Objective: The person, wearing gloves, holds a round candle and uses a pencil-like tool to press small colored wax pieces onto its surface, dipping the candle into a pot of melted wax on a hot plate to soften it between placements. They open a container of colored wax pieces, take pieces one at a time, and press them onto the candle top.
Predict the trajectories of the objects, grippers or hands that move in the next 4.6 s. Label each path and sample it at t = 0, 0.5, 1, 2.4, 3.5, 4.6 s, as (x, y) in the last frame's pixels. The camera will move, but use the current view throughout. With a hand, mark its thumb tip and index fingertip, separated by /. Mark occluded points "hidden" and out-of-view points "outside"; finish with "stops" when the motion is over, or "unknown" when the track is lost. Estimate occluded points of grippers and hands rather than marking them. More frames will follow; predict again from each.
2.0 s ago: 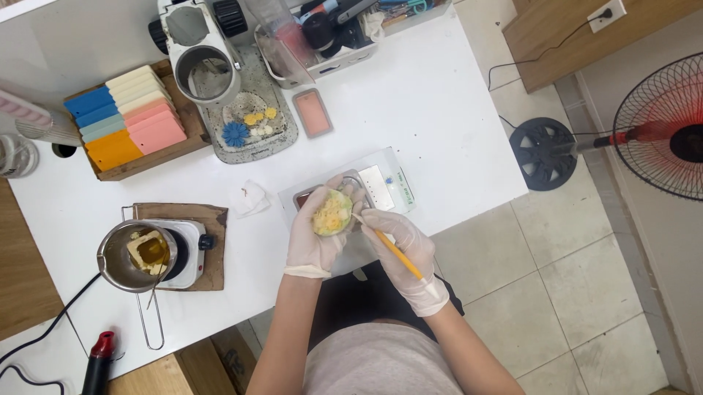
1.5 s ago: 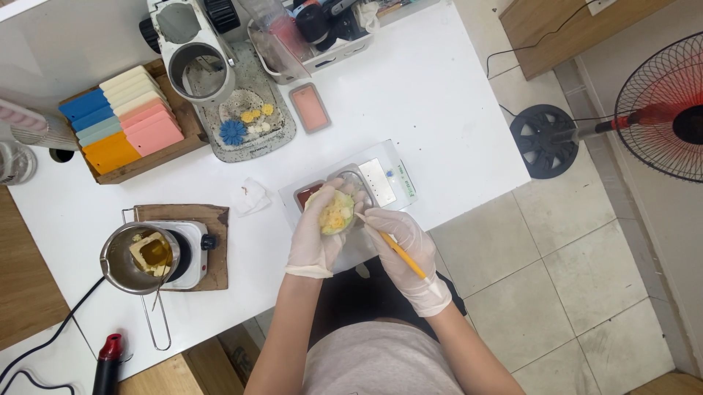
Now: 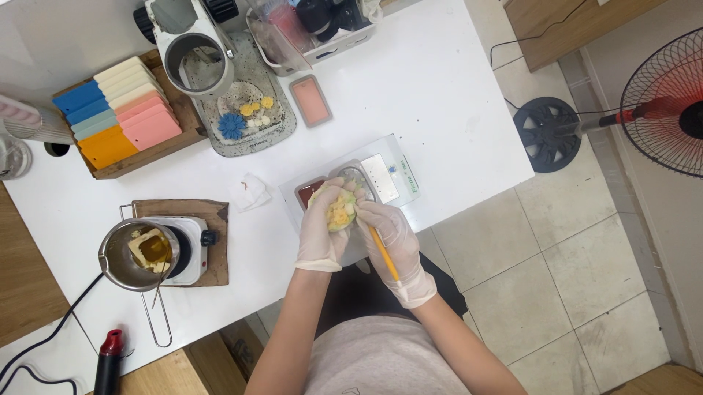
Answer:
round yellow-green candle: (337, 210) (332, 204) (335, 201) (281, 241) (260, 225) (358, 205)
yellow pencil-like tool: (381, 249) (399, 239) (365, 212) (312, 106) (312, 98) hidden
left hand: (335, 190)/(339, 182) (327, 184)/(333, 175) (332, 178)/(340, 170) (267, 223)/(282, 207) (246, 209)/(260, 194) (350, 186)/(359, 173)
right hand: (361, 220)/(363, 211) (374, 215)/(367, 209) (352, 213)/(349, 192) (298, 131)/(305, 131) (296, 109)/(308, 128) unknown

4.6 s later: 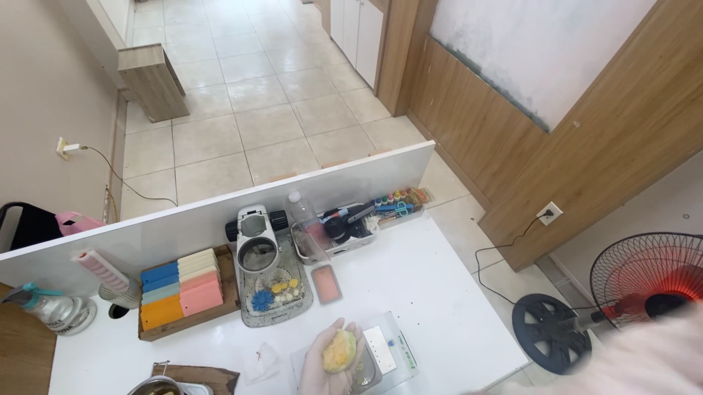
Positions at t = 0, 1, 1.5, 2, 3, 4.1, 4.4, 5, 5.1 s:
round yellow-green candle: (339, 351) (334, 325) (333, 322) (328, 325) (339, 327) (340, 321) stops
yellow pencil-like tool: hidden (395, 333) (388, 338) (391, 338) (386, 319) (385, 322) (389, 320) (381, 315) (380, 316)
left hand: (333, 331)/(342, 322) (329, 297)/(349, 298) (328, 295)/(347, 298) (321, 302)/(344, 304) (340, 301)/(350, 301) (342, 295)/(350, 296) stops

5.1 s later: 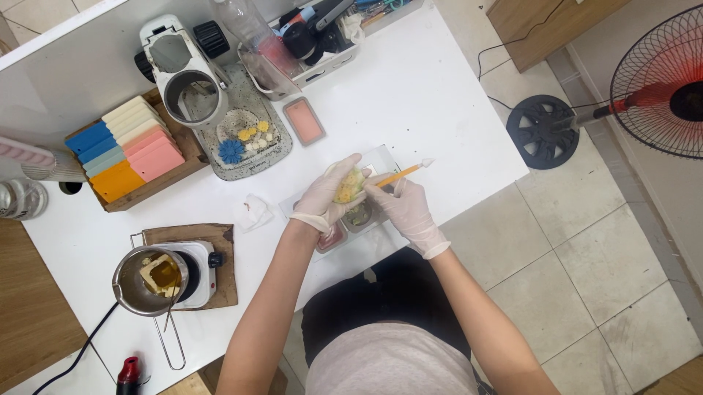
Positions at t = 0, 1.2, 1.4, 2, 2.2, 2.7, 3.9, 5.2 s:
round yellow-green candle: (349, 185) (347, 183) (349, 185) (352, 184) (349, 185) (341, 184) (346, 198) (343, 206)
yellow pencil-like tool: (395, 177) (397, 180) (397, 178) (394, 179) (393, 185) (398, 200) (412, 214) (393, 226)
left hand: (352, 157)/(359, 158) (347, 155)/(357, 153) (351, 156)/(360, 156) (353, 156)/(362, 155) (350, 157)/(358, 155) (340, 157)/(351, 154) (338, 177)/(353, 173) (351, 195)/(342, 187)
right hand: (369, 187)/(367, 184) (368, 186)/(363, 184) (369, 186)/(364, 184) (368, 189)/(364, 185) (367, 195)/(362, 191) (374, 204)/(369, 195) (385, 210)/(385, 196) (372, 215)/(374, 204)

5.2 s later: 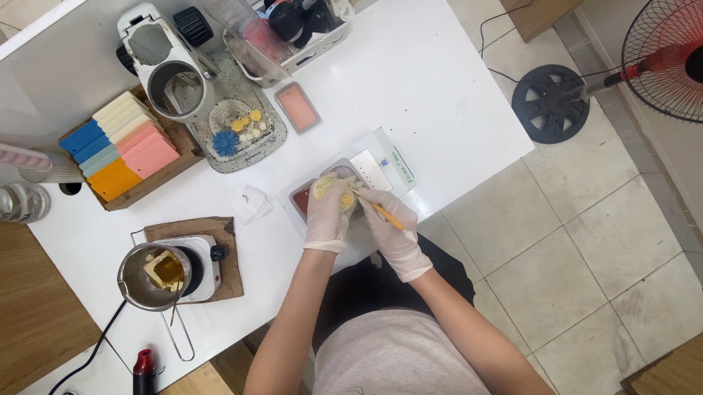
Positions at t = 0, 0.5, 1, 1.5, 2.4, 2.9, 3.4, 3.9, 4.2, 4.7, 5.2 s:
round yellow-green candle: (335, 194) (334, 195) (331, 196) (332, 196) (310, 197) (303, 200) (322, 197) (324, 197) (325, 199) (327, 200) (331, 204)
yellow pencil-like tool: (384, 214) (393, 208) (372, 227) (385, 212) (406, 196) (395, 197) (376, 233) (381, 233) (385, 234) (380, 241) (377, 244)
left hand: (343, 183)/(335, 174) (343, 182)/(331, 174) (341, 187)/(332, 178) (339, 184)/(330, 176) (282, 184)/(311, 167) (277, 188)/(314, 170) (296, 179)/(331, 171) (302, 177)/(334, 170) (306, 175)/(337, 172) (312, 181)/(338, 174) (311, 188)/(336, 180)
right hand: (363, 203)/(364, 192) (364, 202)/(364, 193) (358, 209)/(354, 197) (360, 203)/(362, 194) (373, 193)/(374, 187) (361, 195)/(364, 184) (351, 216)/(348, 205) (356, 216)/(354, 208) (356, 217)/(354, 207) (353, 221)/(350, 212) (356, 221)/(351, 214)

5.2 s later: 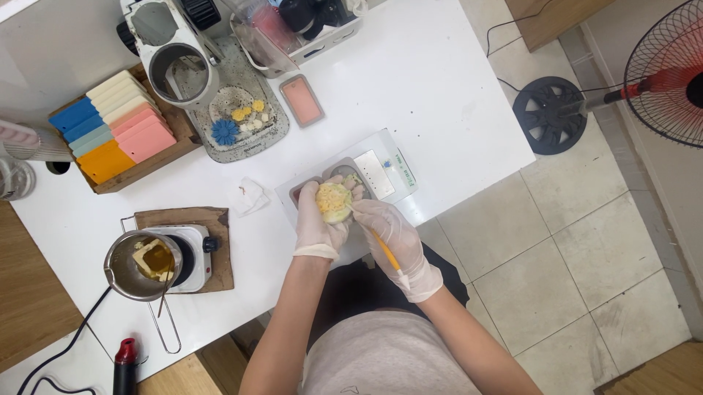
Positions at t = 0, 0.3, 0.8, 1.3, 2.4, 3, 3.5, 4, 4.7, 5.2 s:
round yellow-green candle: (334, 202) (335, 199) (336, 200) (334, 205) (328, 197) (318, 192) (331, 194) (341, 192) (336, 194) (317, 187)
yellow pencil-like tool: (383, 247) (394, 251) (394, 254) (387, 254) (409, 213) (408, 215) (395, 238) (387, 247) (393, 233) (398, 215)
left hand: (315, 184)/(340, 178) (323, 177)/(349, 176) (326, 177)/(349, 179) (322, 181)/(346, 181) (312, 173)/(338, 174) (290, 176)/(323, 164) (302, 168)/(341, 173) (316, 168)/(345, 168) (319, 173)/(340, 175) (287, 164)/(321, 163)
right hand: (362, 222)/(359, 215) (367, 224)/(366, 218) (370, 229)/(368, 224) (366, 227)/(364, 224) (375, 206)/(377, 203) (376, 209)/(378, 204) (361, 223)/(361, 215) (356, 226)/(358, 222) (359, 217)/(359, 214) (366, 206)/(369, 204)

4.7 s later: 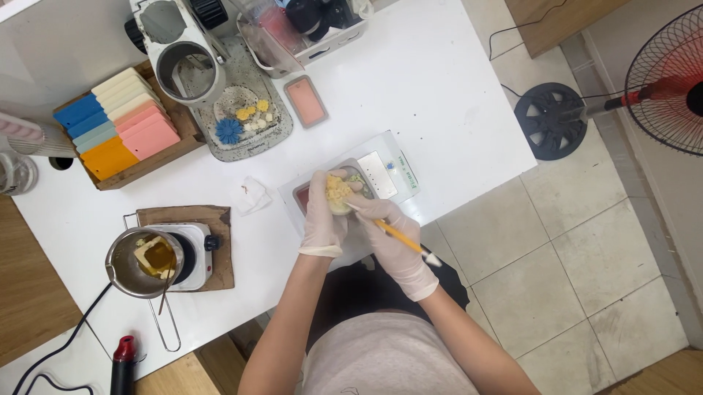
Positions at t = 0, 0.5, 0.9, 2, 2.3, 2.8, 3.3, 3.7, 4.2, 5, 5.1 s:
round yellow-green candle: (338, 194) (319, 187) (324, 186) (343, 184) (343, 186) (348, 185) (321, 197) (307, 223) (320, 273) (210, 268) (209, 265)
yellow pencil-like tool: (395, 234) (400, 215) (404, 217) (384, 245) (381, 244) (392, 232) (408, 201) (389, 205) (343, 232) (223, 220) (224, 218)
left hand: (322, 172)/(343, 175) (290, 163)/(324, 163) (296, 167)/(333, 156) (318, 166)/(350, 165) (323, 168)/(348, 165) (329, 163)/(354, 167) (294, 172)/(329, 172) (290, 192)/(329, 196) (314, 240)/(358, 250) (184, 250)/(245, 240) (184, 247)/(244, 238)
right hand: (362, 217)/(362, 214) (369, 207)/(371, 204) (373, 207)/(376, 202) (354, 219)/(355, 216) (355, 213)/(356, 211) (359, 213)/(358, 211) (372, 199)/(374, 193) (365, 202)/(366, 193) (349, 214)/(323, 195) (297, 136)/(302, 135) (300, 135)/(304, 136)

